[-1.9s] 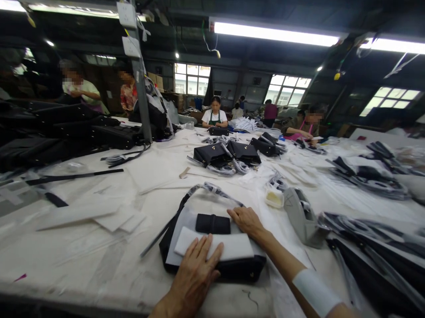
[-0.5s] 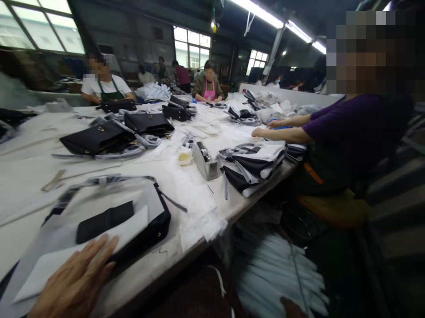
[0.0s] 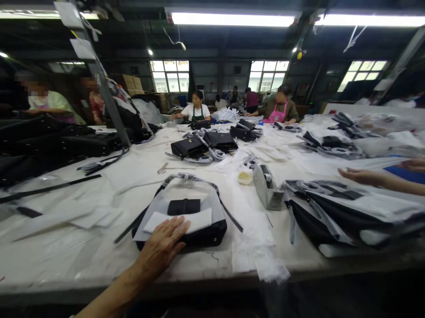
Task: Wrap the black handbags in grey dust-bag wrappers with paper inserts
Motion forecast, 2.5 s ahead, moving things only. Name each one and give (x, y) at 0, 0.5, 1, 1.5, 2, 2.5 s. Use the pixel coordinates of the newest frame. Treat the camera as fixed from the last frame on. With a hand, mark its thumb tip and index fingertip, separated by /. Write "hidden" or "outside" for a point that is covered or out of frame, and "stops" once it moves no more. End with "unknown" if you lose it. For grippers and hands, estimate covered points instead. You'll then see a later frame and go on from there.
left hand: (179, 238)/(189, 224) (178, 234)/(188, 227) (187, 237)/(190, 225) (184, 240)/(193, 227) (189, 240)/(195, 225) (191, 233)/(196, 220)

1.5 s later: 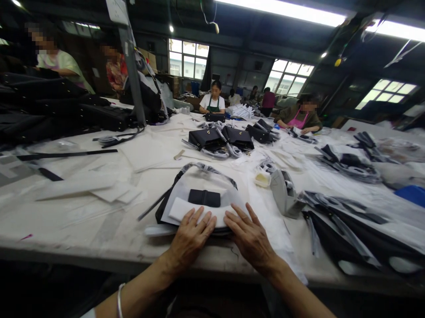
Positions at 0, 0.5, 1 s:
right hand: (233, 228)/(223, 220) (230, 233)/(221, 219) (226, 225)/(218, 212)

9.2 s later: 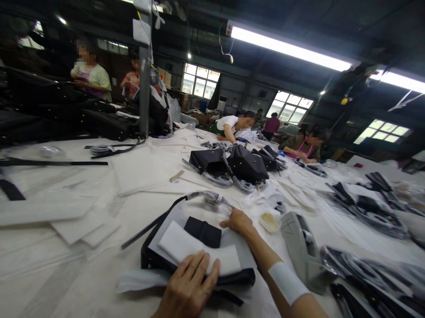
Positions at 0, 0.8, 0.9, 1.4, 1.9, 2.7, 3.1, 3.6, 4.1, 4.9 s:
black handbag with translucent cover sheet: (198, 244) (199, 247) (198, 246) (201, 246) (199, 245) (202, 250) (203, 247) (205, 249) (206, 249) (202, 247)
white foam insert: (199, 252) (203, 255) (203, 254) (200, 256) (202, 256) (204, 258) (204, 258) (204, 259) (205, 258) (202, 255)
clear plastic band: (226, 218) (236, 212) (238, 214) (227, 258) (229, 250) (233, 262) outside outside outside (230, 272)
left hand: (209, 283)/(219, 263) (217, 288)/(225, 267) (217, 288)/(225, 267) (215, 292)/(223, 273) (216, 292)/(228, 273) (217, 296)/(231, 279) (219, 300)/(234, 283) (218, 298)/(237, 287) (221, 302)/(236, 288) (223, 286)/(229, 287)
right hand: (223, 225)/(229, 218) (232, 213)/(234, 205) (233, 220)/(234, 214) (235, 274)/(224, 273) (225, 244)/(221, 245) (227, 242)/(226, 243) outside outside outside (232, 270)/(232, 282)

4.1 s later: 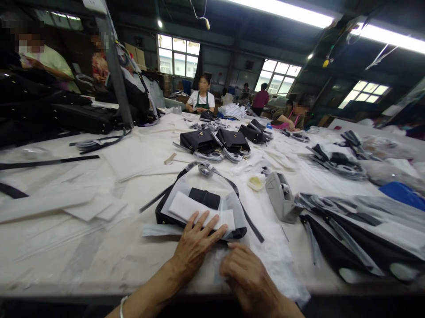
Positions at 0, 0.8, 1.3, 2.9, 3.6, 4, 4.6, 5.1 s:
clear plastic band: (222, 254) (223, 220) (223, 221) (225, 217) (228, 224) (229, 224) (227, 220) (231, 218)
left hand: (217, 238)/(227, 227) (217, 227)/(221, 227) (215, 230)/(225, 225) (218, 235)/(229, 227) (221, 238)/(228, 228) (220, 239)/(227, 228) (221, 234)/(225, 229) unknown
right hand: (230, 272)/(224, 280) (223, 217)/(224, 224) (224, 217)/(226, 219) (298, 219)/(304, 226) (225, 222)/(222, 221) (220, 220)/(219, 213) (218, 185)/(215, 176) (203, 170)/(206, 170)

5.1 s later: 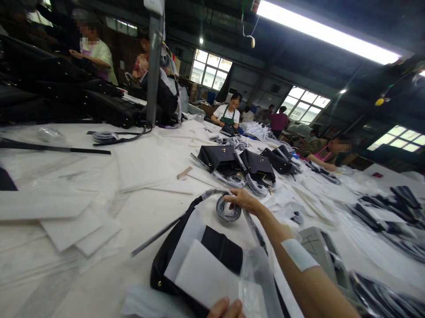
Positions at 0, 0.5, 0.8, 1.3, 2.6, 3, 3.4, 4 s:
black handbag with translucent cover sheet: (214, 268) (214, 267) (208, 274) (211, 288) (223, 283) (221, 280) (225, 292) (224, 290)
white foam insert: (219, 284) (218, 283) (216, 283) (216, 292) (226, 305) (227, 302) (230, 310) (229, 306)
folded grey dust bag: (174, 307) (174, 307) (185, 316) outside outside outside outside outside
coiled wrapped strap: (228, 208) (224, 213) (222, 221) stops
right hand: (222, 199)/(224, 199) (218, 214)/(219, 199) (211, 253)/(207, 232) (212, 274)/(199, 251) outside/(183, 298) outside/(184, 299) outside/(188, 304) outside/(204, 299)

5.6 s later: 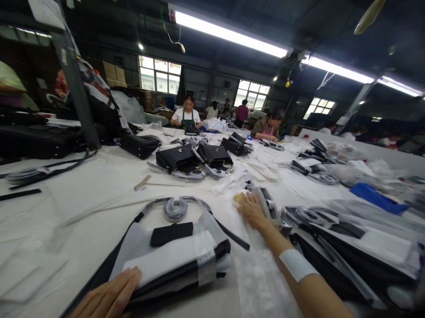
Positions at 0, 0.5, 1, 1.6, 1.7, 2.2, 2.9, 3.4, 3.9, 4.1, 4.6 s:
black handbag with translucent cover sheet: hidden hidden (162, 243) (158, 239) (164, 246) (173, 266) (174, 264) (174, 266) stops
white foam insert: hidden hidden (160, 236) (161, 224) (164, 239) (177, 278) stops
folded grey dust bag: hidden hidden (165, 258) (168, 242) (171, 258) (179, 317) hidden hidden hidden outside outside
clear plastic band: hidden hidden (192, 230) (197, 215) (205, 230) (222, 268) stops
clear plastic band: (251, 238) (246, 261) (207, 291) (164, 271) (163, 289) (174, 225) (172, 215) (158, 222) (157, 231) (157, 230) (152, 226)
right hand: (240, 207)/(238, 204) (237, 226)/(236, 220) (186, 284)/(186, 249) outside/(155, 294) outside/(151, 316) (178, 224)/(177, 231) (178, 229)/(175, 228) (163, 226)/(158, 223) (162, 233)/(160, 233) (162, 233)/(160, 231) (164, 220)/(152, 221)

